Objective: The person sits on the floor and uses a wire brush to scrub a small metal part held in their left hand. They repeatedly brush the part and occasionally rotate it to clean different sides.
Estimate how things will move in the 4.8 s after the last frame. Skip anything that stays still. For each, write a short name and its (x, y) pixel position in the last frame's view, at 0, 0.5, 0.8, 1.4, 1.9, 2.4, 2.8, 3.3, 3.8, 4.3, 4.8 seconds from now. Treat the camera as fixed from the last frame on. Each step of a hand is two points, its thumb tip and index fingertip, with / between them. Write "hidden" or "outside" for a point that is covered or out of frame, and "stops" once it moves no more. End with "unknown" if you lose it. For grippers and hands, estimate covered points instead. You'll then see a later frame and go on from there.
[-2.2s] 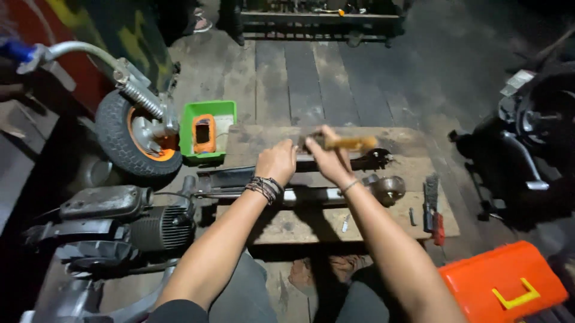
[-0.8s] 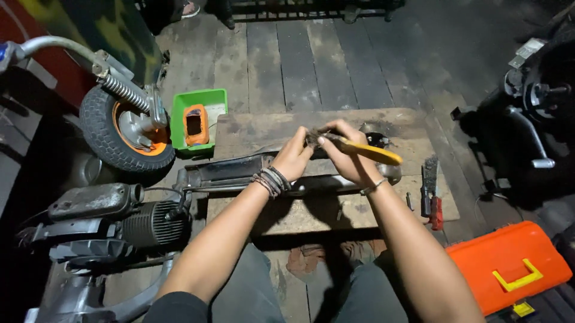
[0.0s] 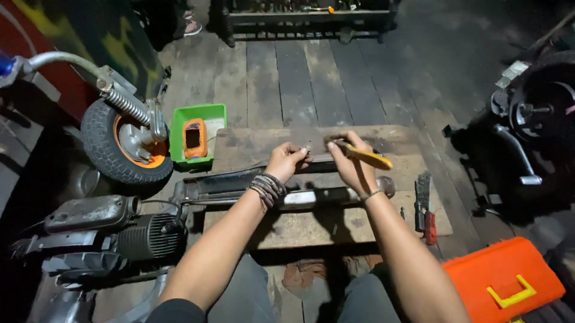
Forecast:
brush with yellow wooden handle: (358, 153) (362, 150) (377, 153) (381, 163) (357, 155) (365, 157) (365, 155) (356, 168) (387, 145) (393, 146) (381, 149)
small metal bracket: (306, 151) (313, 147) (328, 152) (327, 148) (304, 149) (310, 149) (305, 146) (306, 144) (309, 144) stops
left hand: (306, 149)/(302, 151) (310, 147)/(308, 144) (326, 152)/(325, 148) (328, 149)/(323, 145) (309, 150)/(303, 149) (315, 150)/(311, 147) (306, 145)/(304, 142) (306, 144)/(306, 140) (304, 142)/(307, 137) (307, 144)/(310, 141) (315, 149)/(315, 141)
right hand: (331, 144)/(332, 138) (336, 141)/(336, 135) (343, 142)/(343, 135) (341, 145)/(345, 134) (328, 146)/(328, 137) (335, 145)/(332, 138) (335, 143)/(333, 135) (323, 144)/(323, 134) (345, 134)/(347, 129) (349, 131)/(348, 125) (339, 136)/(339, 130)

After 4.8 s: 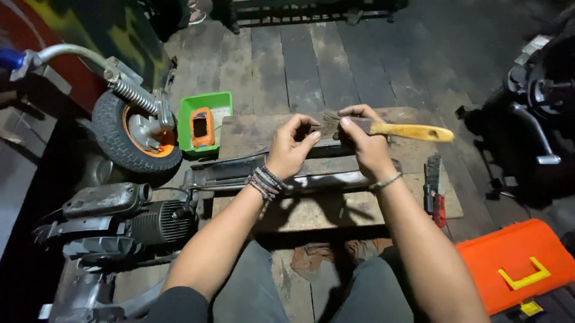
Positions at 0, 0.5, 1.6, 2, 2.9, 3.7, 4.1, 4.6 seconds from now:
brush with yellow wooden handle: (385, 129) (400, 128) (374, 134) (377, 136) (360, 141) (369, 125) (357, 121) (351, 120)
small metal bracket: (315, 128) (316, 124) (324, 135) (319, 134) (328, 136) (328, 135) (324, 129) (323, 132)
left hand: (317, 131)/(317, 123) (313, 133)/(312, 128) (316, 139)/(321, 135) (317, 137)/(320, 133) (323, 145)/(330, 141) (318, 143)/(324, 136) (315, 134)/(313, 128) (320, 139)/(319, 121)
right hand: (342, 117)/(342, 112) (362, 110)/(363, 107) (331, 125)/(338, 111) (331, 125)/(332, 118) (331, 138)/(331, 134) (335, 133)/(330, 124) (331, 130)/(328, 119) (330, 132)/(330, 131)

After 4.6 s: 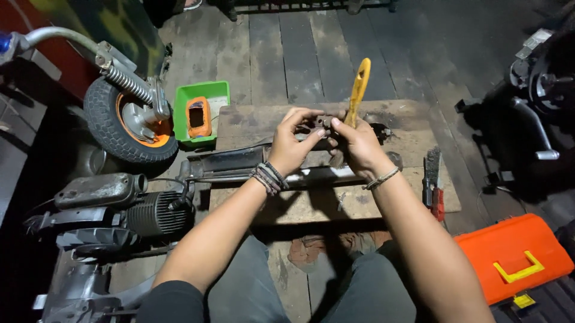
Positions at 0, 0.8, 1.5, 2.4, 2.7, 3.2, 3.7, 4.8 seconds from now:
brush with yellow wooden handle: (353, 109) (397, 106) (370, 118) (378, 123) (400, 121) (348, 138) (360, 144) (353, 147)
small metal bracket: (324, 122) (315, 117) (311, 121) (310, 118) (311, 125) (296, 122) (305, 126) (300, 126)
left hand: (322, 129)/(321, 110) (313, 119)/(313, 104) (310, 123)/(312, 106) (309, 122)/(319, 99) (304, 123)/(314, 98) (289, 117)/(298, 99) (297, 123)/(310, 103) (297, 119)/(304, 96)
right hand: (332, 122)/(332, 121) (383, 90)/(362, 104) (341, 114)/(346, 114) (340, 114)/(339, 109) (359, 99)/(357, 97) (322, 131)/(315, 125) (328, 126)/(323, 122) (325, 139)/(318, 136)

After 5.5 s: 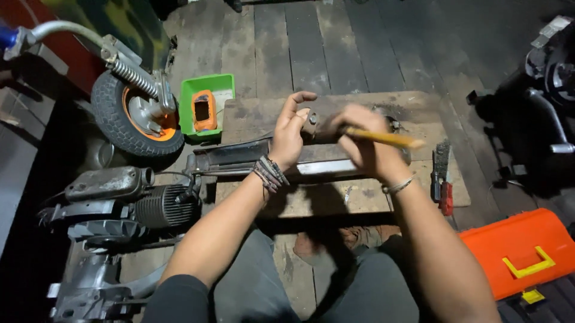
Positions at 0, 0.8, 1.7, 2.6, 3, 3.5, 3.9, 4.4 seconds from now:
brush with yellow wooden handle: (367, 135) (381, 138) (391, 139) (401, 136) (390, 161) (391, 137) (398, 132) (389, 126)
right hand: (343, 136)/(334, 134) (340, 133)/(335, 122) (351, 124)/(351, 116) (356, 121)/(357, 118) (339, 134)/(339, 136) (348, 126)/(346, 126) (356, 123)/(355, 121) (334, 137)/(333, 133)

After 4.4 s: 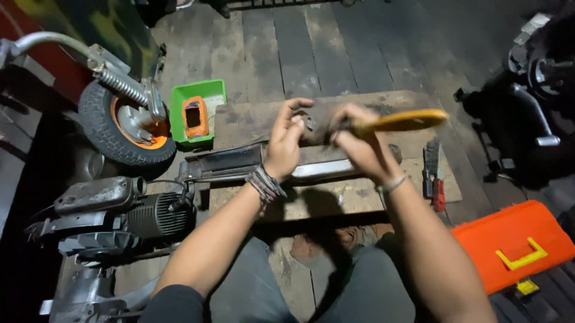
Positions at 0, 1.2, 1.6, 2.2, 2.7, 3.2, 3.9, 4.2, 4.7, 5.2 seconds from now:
brush with yellow wooden handle: (376, 126) (373, 112) (374, 118) (355, 122) (375, 136) (374, 110) (386, 125) (358, 122) (363, 117) (371, 106)
small metal bracket: (306, 121) (307, 125) (299, 118) (315, 121) (312, 122) (318, 130) (315, 124) (318, 129) (319, 125) (325, 129)
left hand: (298, 120)/(306, 100) (299, 122)/(315, 102) (290, 115)/(296, 90) (310, 121)/(312, 117) (309, 122)/(311, 122) (309, 125)/(311, 125) (306, 125)/(303, 123) (311, 128)/(310, 129) (311, 121)/(312, 125) (319, 133)/(315, 131)
right hand: (323, 138)/(322, 135) (337, 121)/(339, 114) (337, 124)/(338, 116) (324, 124)/(327, 120) (331, 116)/(327, 111) (346, 121)/(346, 117) (355, 105)/(357, 98) (326, 125)/(330, 123) (324, 129)/(325, 119) (334, 127)/(333, 119)

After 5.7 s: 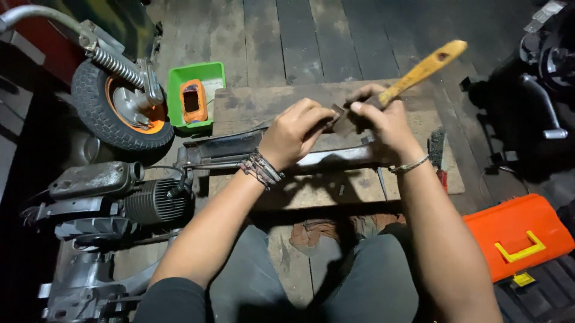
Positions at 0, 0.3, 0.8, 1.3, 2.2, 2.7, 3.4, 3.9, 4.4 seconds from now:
brush with yellow wooden handle: (395, 90) (393, 107) (405, 107) (368, 108) (366, 113) (377, 111) (395, 101) (416, 102) (401, 111)
small metal bracket: (338, 113) (335, 109) (336, 118) (338, 117) (327, 108) (329, 107) (333, 119) (328, 116) (330, 111)
right hand: (351, 103)/(351, 95) (345, 108)/(344, 100) (362, 99)/(361, 91) (340, 127)/(346, 131) (335, 105)/(333, 100) (341, 104)/(338, 97) (355, 106)/(358, 102) (371, 90)/(369, 85) (356, 101)/(355, 92)

